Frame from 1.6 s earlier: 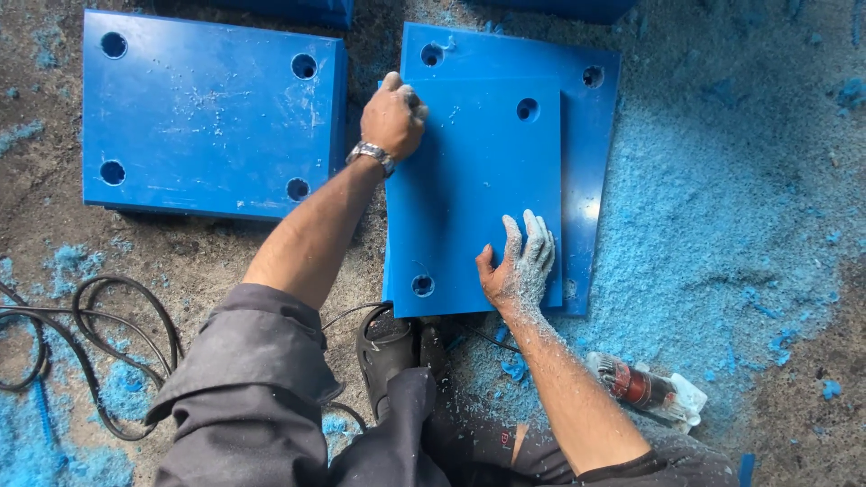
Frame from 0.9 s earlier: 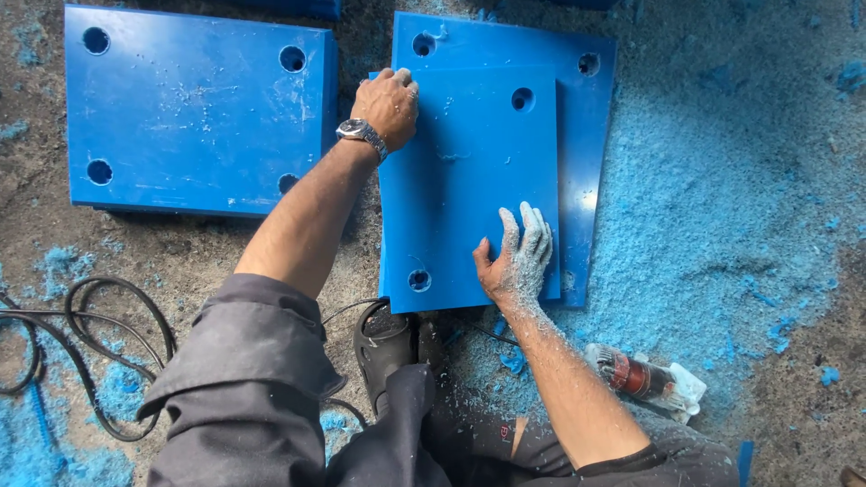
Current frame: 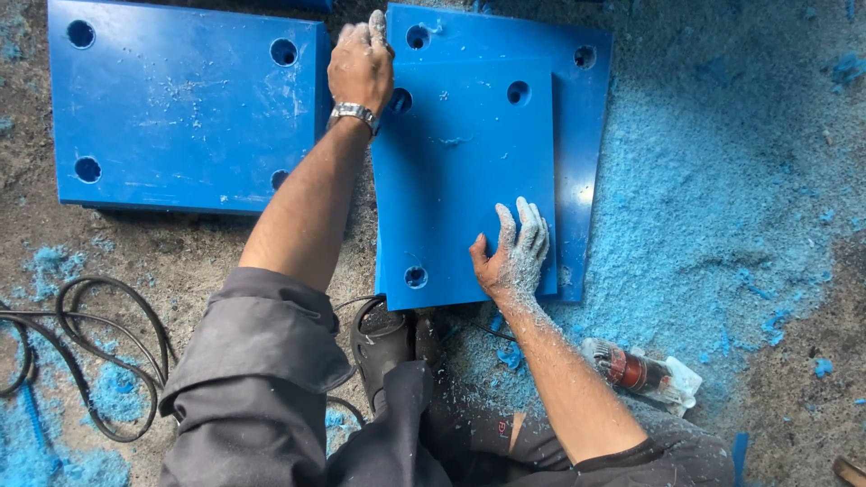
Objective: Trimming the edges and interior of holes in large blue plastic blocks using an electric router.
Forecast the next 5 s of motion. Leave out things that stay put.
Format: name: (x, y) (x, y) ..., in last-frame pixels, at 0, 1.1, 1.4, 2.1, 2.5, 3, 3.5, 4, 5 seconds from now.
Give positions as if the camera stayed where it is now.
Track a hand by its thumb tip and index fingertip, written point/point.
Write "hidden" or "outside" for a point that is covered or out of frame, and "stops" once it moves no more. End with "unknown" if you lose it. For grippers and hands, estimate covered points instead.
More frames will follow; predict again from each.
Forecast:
left hand: (376, 42)/(373, 43) (494, 211)/(517, 178) (384, 95)/(378, 82) (348, 23)/(329, 4) (420, 255)/(397, 210) (406, 238)/(408, 217) (408, 264)/(420, 252) (421, 268)/(416, 263) (413, 275)/(417, 270)
right hand: (481, 237)/(500, 205) (481, 235)/(501, 203) (484, 235)/(504, 205) (485, 238)/(505, 208) (520, 257)/(538, 237) (532, 269)/(541, 252) (535, 280)/(542, 260) (531, 277)/(538, 259) (459, 247)/(467, 222)

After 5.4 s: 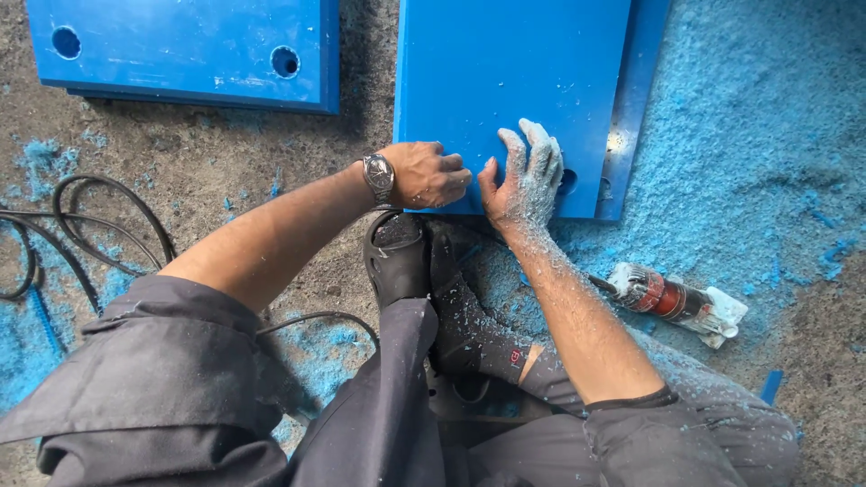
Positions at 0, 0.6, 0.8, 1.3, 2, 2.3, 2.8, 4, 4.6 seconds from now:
left hand: (455, 196)/(455, 183) (433, 158)/(429, 152) (438, 202)/(439, 187) (441, 184)/(428, 185) (456, 117)/(448, 125) (362, 114)/(361, 94) (442, 191)/(445, 184) (431, 163)/(423, 165) (399, 221)/(391, 205)
right hand: (491, 160)/(505, 129) (491, 164)/(505, 131) (491, 163)/(506, 130) (491, 162)/(504, 131) (492, 162)/(506, 128) (489, 164)/(504, 132) (488, 161)/(503, 130) (493, 162)/(508, 130) (520, 280)/(527, 265)

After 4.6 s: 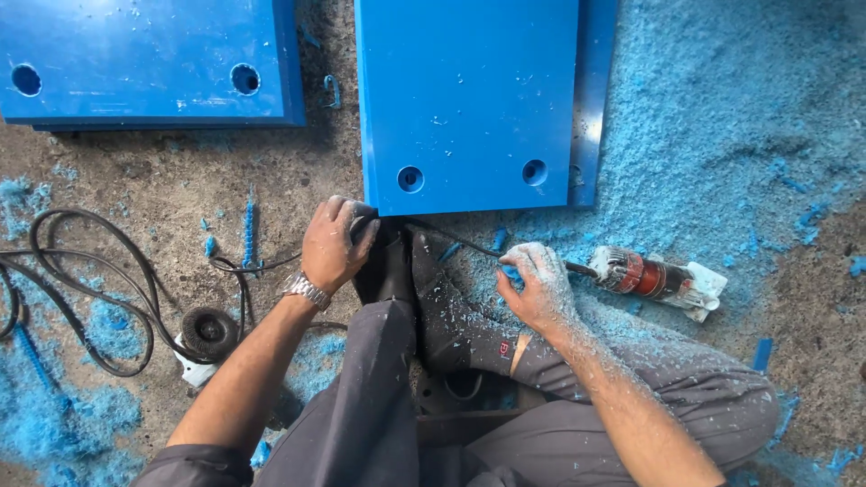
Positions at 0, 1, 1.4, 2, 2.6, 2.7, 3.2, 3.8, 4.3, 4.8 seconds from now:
red corded electric router: (656, 280) (656, 280) (656, 280) (664, 286) (620, 266) (604, 264) (599, 253) (598, 262) (591, 265) (611, 236)
left hand: (374, 225)/(364, 209) (394, 227)/(376, 218) (413, 226)/(396, 204) (422, 227)/(426, 200) (420, 227)/(417, 195) (472, 250)/(472, 204) (571, 305)/(592, 242) (590, 319)/(614, 249) (565, 335)/(627, 287) (515, 230)/(522, 178)
right hand: (502, 272)/(506, 256) (556, 385)/(564, 374) (600, 309)/(616, 270) (636, 310)/(642, 265) (588, 277)/(622, 239) (566, 277)/(604, 233) (560, 260)/(598, 223) (589, 262)/(606, 241) (571, 268)/(589, 240) (566, 245)/(620, 198)

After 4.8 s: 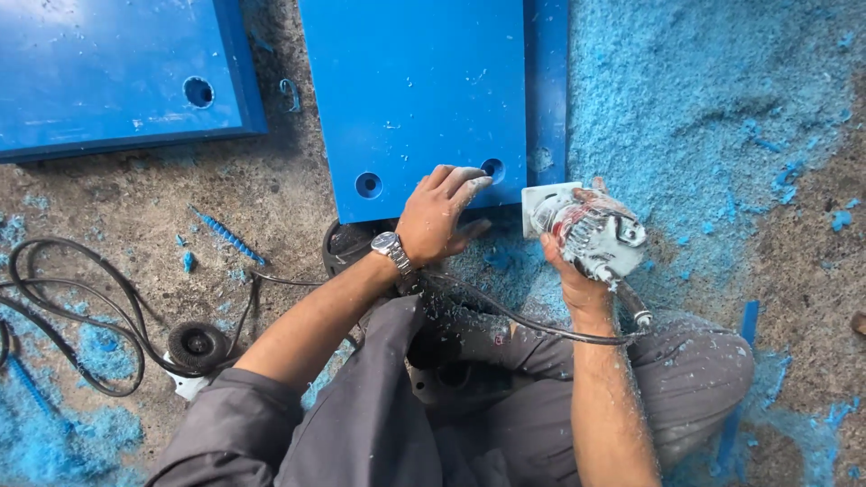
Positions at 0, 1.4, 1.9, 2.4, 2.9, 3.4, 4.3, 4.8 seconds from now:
red corded electric router: (585, 230) (558, 229) (558, 228) (558, 230) (558, 228) stops
left hand: (491, 230)/(493, 178) (502, 250)/(507, 186) (500, 248)/(506, 188) (500, 246)/(504, 187) stops
right hand: (542, 242)/(592, 190) (515, 245)/(548, 210) (514, 248)/(545, 209) (513, 248)/(541, 212) (511, 245)/(548, 203) (513, 245)/(549, 205) (516, 242)/(541, 215) (516, 238)/(537, 214)

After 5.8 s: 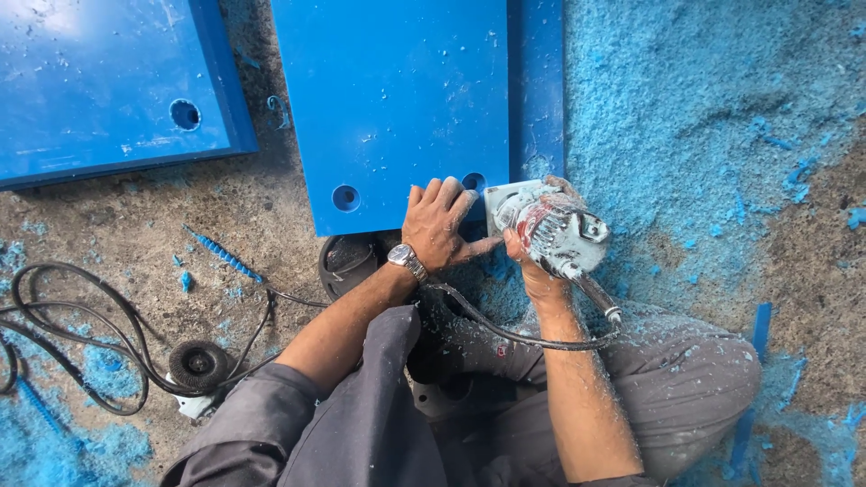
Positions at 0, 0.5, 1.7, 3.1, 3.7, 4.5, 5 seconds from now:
red corded electric router: (549, 227) (550, 223) (556, 211) (558, 195) (559, 186) (558, 173) (556, 165)
right hand: (507, 239)/(534, 212) (507, 236)/(543, 198) (508, 225)/(546, 189) (506, 205)/(551, 163) (506, 195)/(551, 155) (507, 186)/(545, 151) (503, 180)/(549, 137)

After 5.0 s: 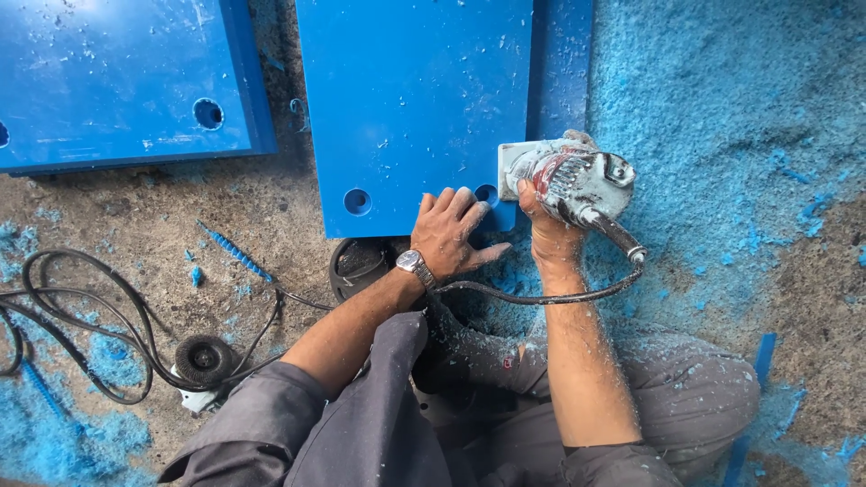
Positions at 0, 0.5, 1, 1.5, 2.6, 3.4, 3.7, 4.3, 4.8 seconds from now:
red corded electric router: (571, 180) (572, 171) (573, 162) (573, 154) (578, 132) (580, 117) (581, 112) (582, 102) (584, 94)
right hand: (518, 191)/(565, 151) (519, 183)/(557, 153) (520, 175)/(561, 142) (520, 165)/(564, 133) (520, 144)/(568, 108) (522, 130)/(571, 96) (523, 125)/(571, 90) (522, 117)/(579, 75) (524, 110)/(582, 70)

